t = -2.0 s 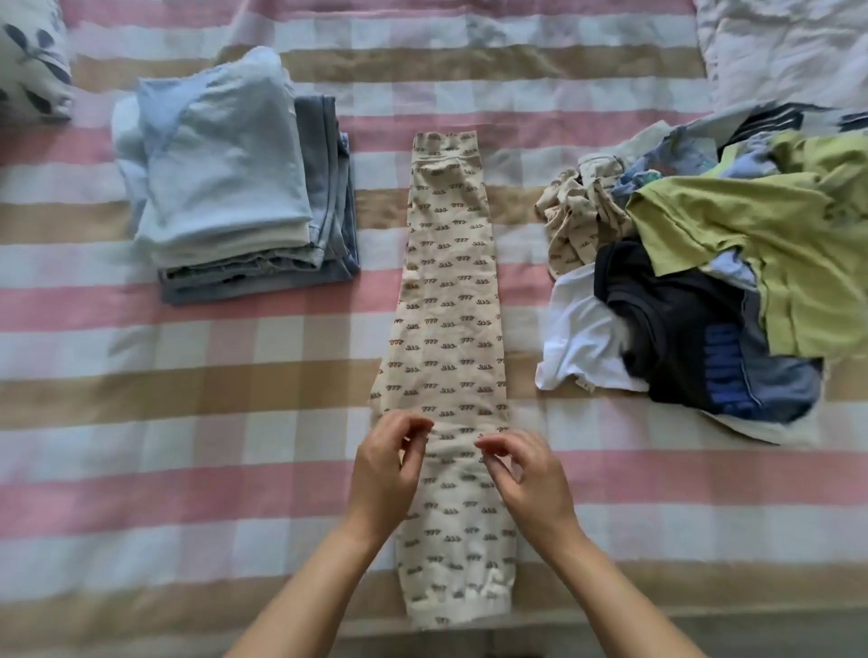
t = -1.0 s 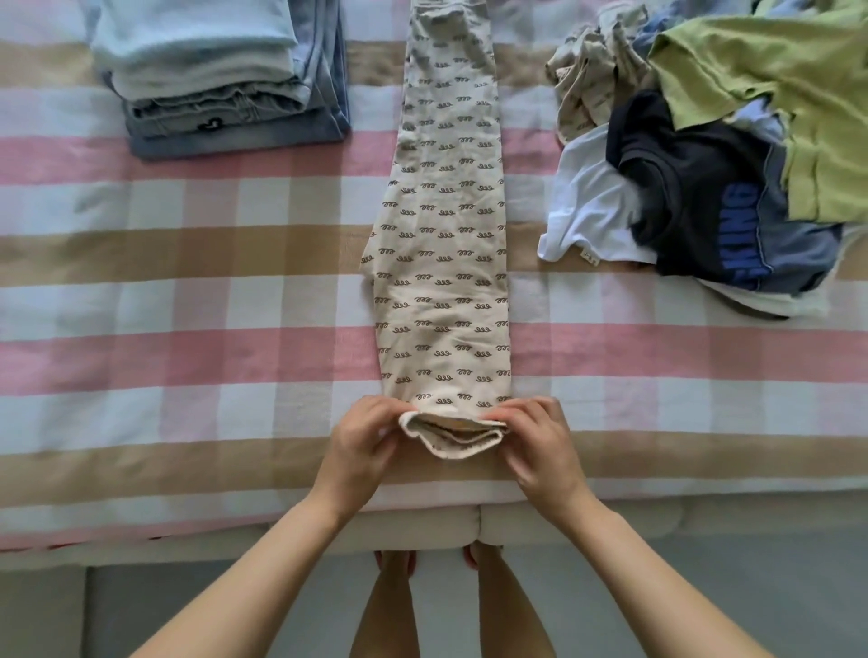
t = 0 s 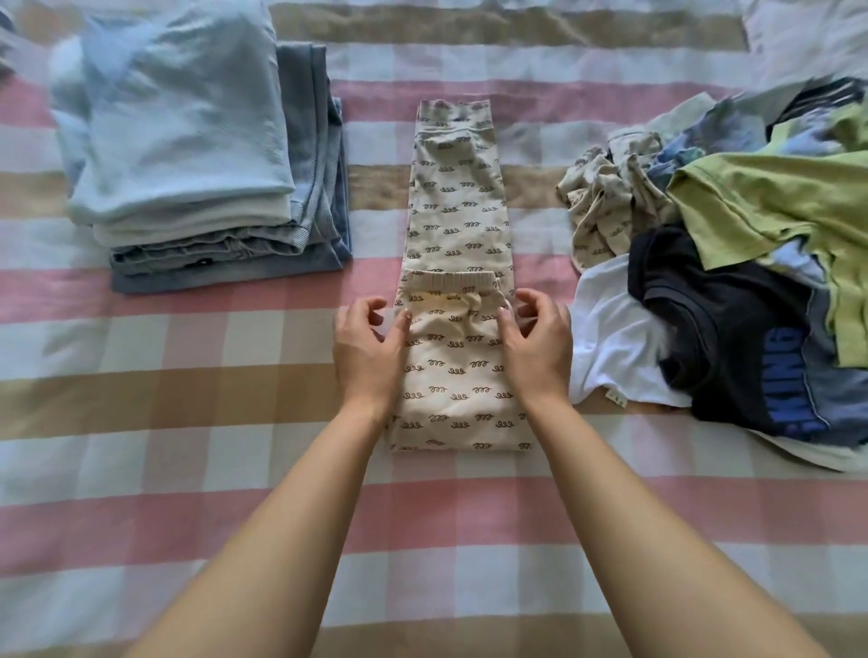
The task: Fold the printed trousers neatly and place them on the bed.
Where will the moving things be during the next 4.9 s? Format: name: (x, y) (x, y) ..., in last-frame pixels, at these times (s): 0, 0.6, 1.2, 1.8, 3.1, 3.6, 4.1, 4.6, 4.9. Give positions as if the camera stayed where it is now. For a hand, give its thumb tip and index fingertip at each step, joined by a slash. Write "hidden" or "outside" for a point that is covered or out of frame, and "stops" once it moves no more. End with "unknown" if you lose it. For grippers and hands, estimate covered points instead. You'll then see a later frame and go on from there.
beige printed trousers: (457, 312) (460, 383) (467, 521) (465, 484) (471, 575) (471, 566) (453, 558) (149, 157) (171, 81)
left hand: (406, 310)/(389, 302) (406, 490)/(385, 477) (405, 561)/(401, 543) (432, 290)/(422, 279) (426, 606)/(448, 579) (433, 548)/(427, 499) (411, 549)/(407, 551) (52, 106)/(60, 121) (96, 43)/(97, 57)
right hand: (501, 307)/(512, 293) (518, 493)/(520, 513) (537, 568)/(540, 546) (475, 280)/(488, 277) (528, 622)/(500, 597) (512, 564)/(521, 515) (481, 557)/(486, 567) (164, 111)/(156, 101) (180, 42)/(198, 33)

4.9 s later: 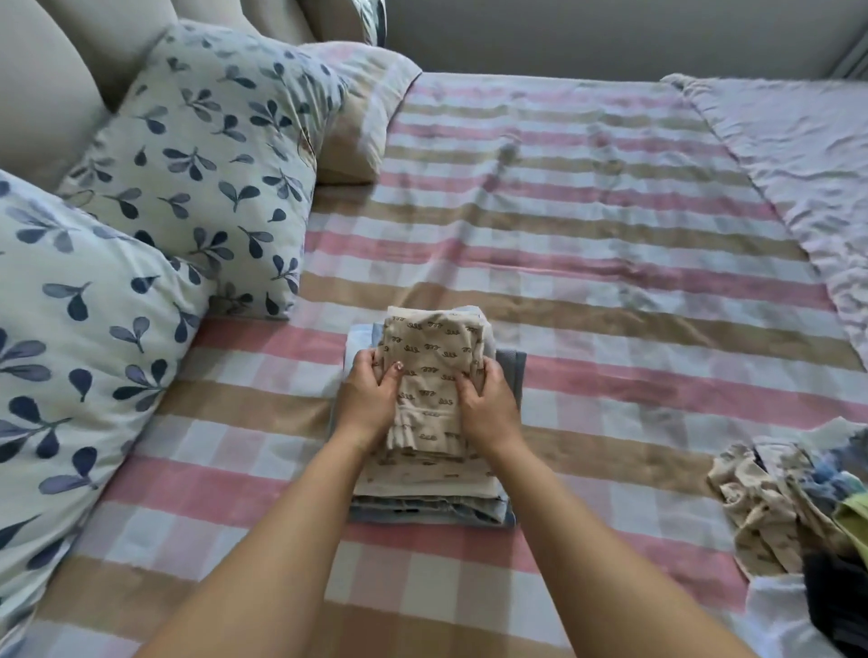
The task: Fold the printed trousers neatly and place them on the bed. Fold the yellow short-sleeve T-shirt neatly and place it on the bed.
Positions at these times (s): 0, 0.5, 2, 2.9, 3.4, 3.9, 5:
yellow short-sleeve T-shirt: (854, 522) hidden outside outside outside outside outside
left hand: (398, 360)/(388, 359) (428, 369)/(423, 329) outside outside outside outside outside
right hand: (455, 368)/(461, 355) (435, 373)/(447, 334) outside outside outside outside outside

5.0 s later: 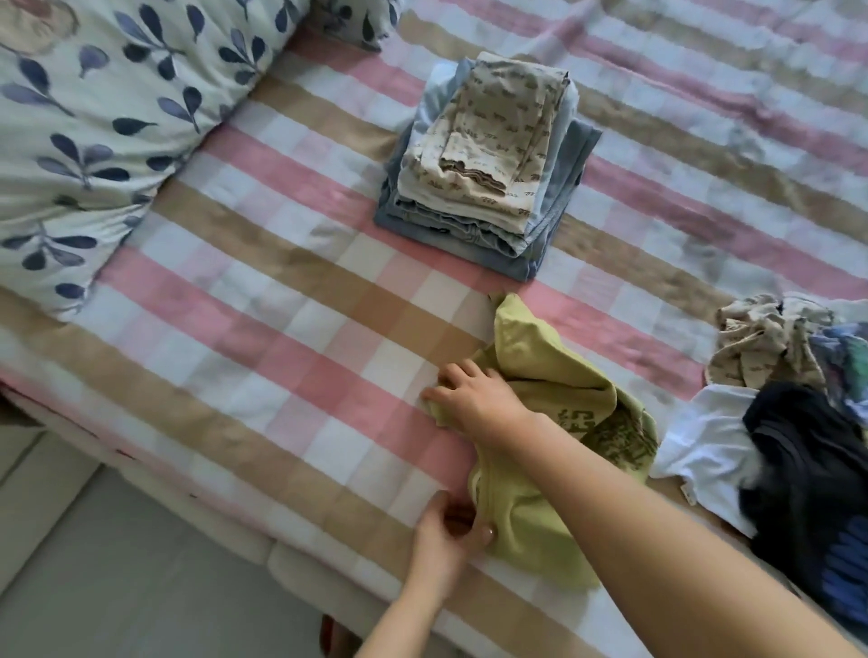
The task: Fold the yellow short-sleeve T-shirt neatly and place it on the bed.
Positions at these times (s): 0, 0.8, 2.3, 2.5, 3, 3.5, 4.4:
yellow short-sleeve T-shirt: (556, 427) (549, 402) hidden hidden hidden hidden (498, 450)
left hand: (495, 531)/(478, 513) (454, 419)/(454, 421) unknown
right hand: (444, 407)/(422, 382) (611, 338)/(642, 355) unknown

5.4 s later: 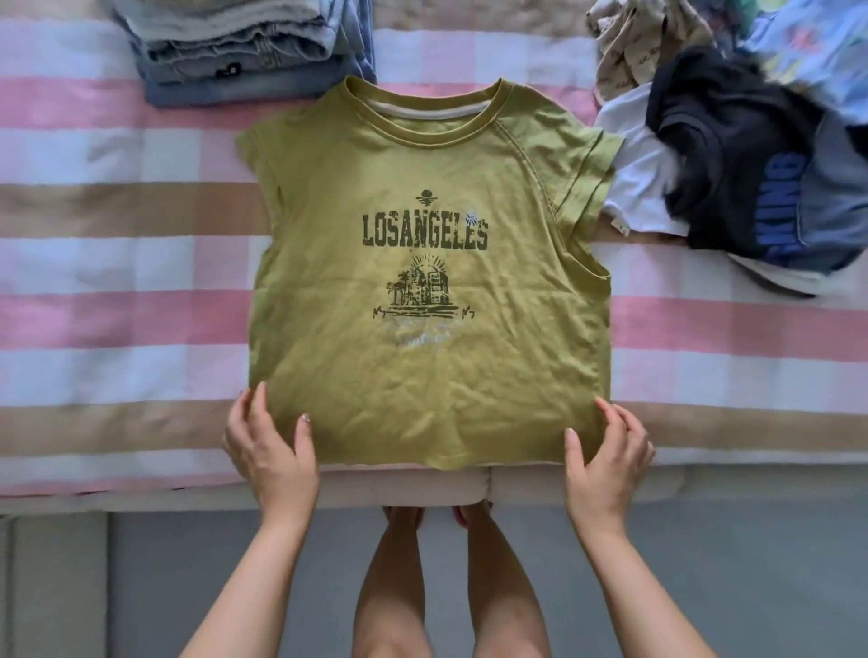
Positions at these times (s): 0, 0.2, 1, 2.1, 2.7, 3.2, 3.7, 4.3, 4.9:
yellow short-sleeve T-shirt: (431, 285) (431, 286) (446, 295) (452, 228) (449, 227) (458, 228) (454, 222) (453, 280) (459, 279)
left hand: (301, 416)/(263, 387) (275, 426)/(250, 416) (224, 348)/(220, 327) (274, 186)/(261, 136) (280, 143)/(282, 155) (447, 200)/(439, 152) (281, 300)/(272, 301) (267, 364)/(251, 370) (431, 313)/(445, 291)
right hand: (571, 428)/(598, 404) (577, 424)/(607, 410) (684, 358)/(680, 355) (624, 192)/(635, 145) (614, 133)/(617, 146) (490, 207)/(503, 153) (601, 297)/(629, 295) (620, 345)/(635, 341) (616, 359)/(626, 337)

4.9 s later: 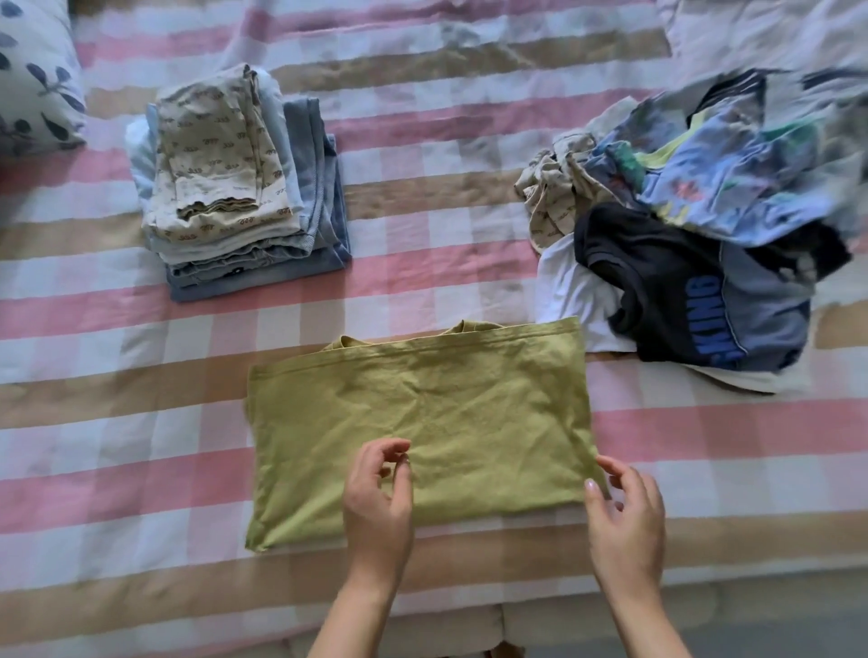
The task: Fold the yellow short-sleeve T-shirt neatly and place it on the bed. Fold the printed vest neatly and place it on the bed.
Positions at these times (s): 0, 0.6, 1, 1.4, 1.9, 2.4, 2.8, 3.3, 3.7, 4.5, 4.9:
yellow short-sleeve T-shirt: (423, 427) (425, 427) (408, 422) (337, 433) (331, 436) (328, 436) (365, 325) (431, 166) stops
blue dinosaur-print vest: (726, 176) (726, 176) (726, 176) (726, 176) (726, 176) (726, 176) (726, 176) (726, 176) (726, 176) (708, 184) (721, 170)
left hand: (402, 461)/(410, 443) (580, 371)/(541, 357) (532, 363)/(529, 351) (294, 393)/(297, 373) (243, 427)/(236, 413) (298, 451)/(283, 449) (334, 321)/(318, 299) (391, 166)/(385, 151) (390, 235)/(383, 235) (700, 200)/(699, 197) (664, 190)/(670, 186)
right hand: (589, 483)/(595, 458) (577, 479)/(582, 474) (542, 494)/(552, 491) (276, 544)/(281, 538) (322, 480)/(318, 470) (386, 433)/(393, 439) (426, 311)/(418, 305) (484, 146)/(483, 144) (498, 232)/(494, 237) (701, 222)/(706, 212) (696, 201)/(703, 200)

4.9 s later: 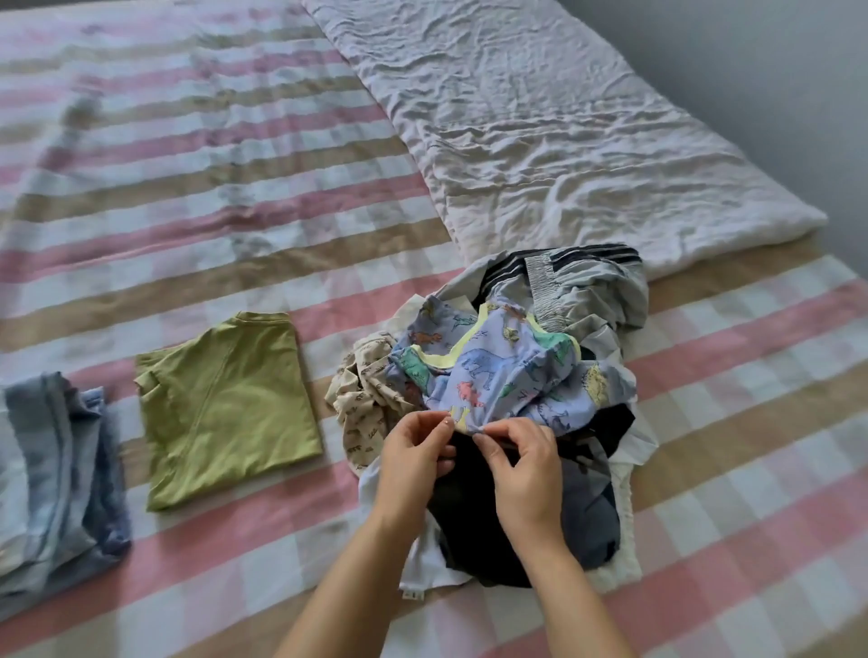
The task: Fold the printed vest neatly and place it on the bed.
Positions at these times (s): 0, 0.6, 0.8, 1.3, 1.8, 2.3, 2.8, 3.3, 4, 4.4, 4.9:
blue dinosaur-print vest: (502, 373) outside outside outside outside outside outside outside hidden hidden hidden
left hand: (448, 420)/(450, 418) outside outside outside outside outside outside outside unknown
right hand: (475, 433)/(478, 436) outside outside outside outside outside outside outside unknown

